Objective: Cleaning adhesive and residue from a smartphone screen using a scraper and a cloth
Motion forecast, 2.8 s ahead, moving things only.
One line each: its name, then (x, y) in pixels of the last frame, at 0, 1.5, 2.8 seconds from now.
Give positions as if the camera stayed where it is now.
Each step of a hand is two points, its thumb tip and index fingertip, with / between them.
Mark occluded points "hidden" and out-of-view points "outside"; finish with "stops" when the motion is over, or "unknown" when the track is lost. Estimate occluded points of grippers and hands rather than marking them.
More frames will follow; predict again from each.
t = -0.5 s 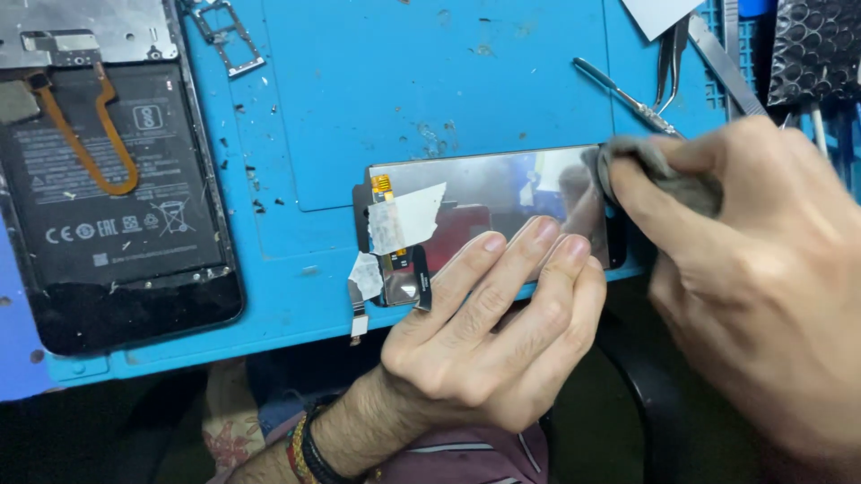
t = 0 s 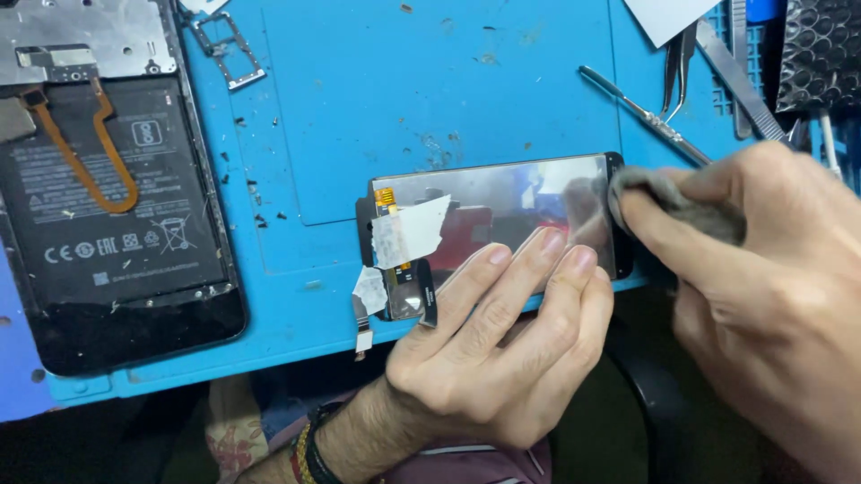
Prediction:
grey cleaning cloth: (666, 202) (676, 255) (663, 246)
left hand: (590, 292)/(604, 275) (608, 294)/(618, 284) (604, 303)/(611, 290)
right hand: (702, 212)/(626, 170) (713, 256)/(637, 216) (705, 269)/(632, 220)

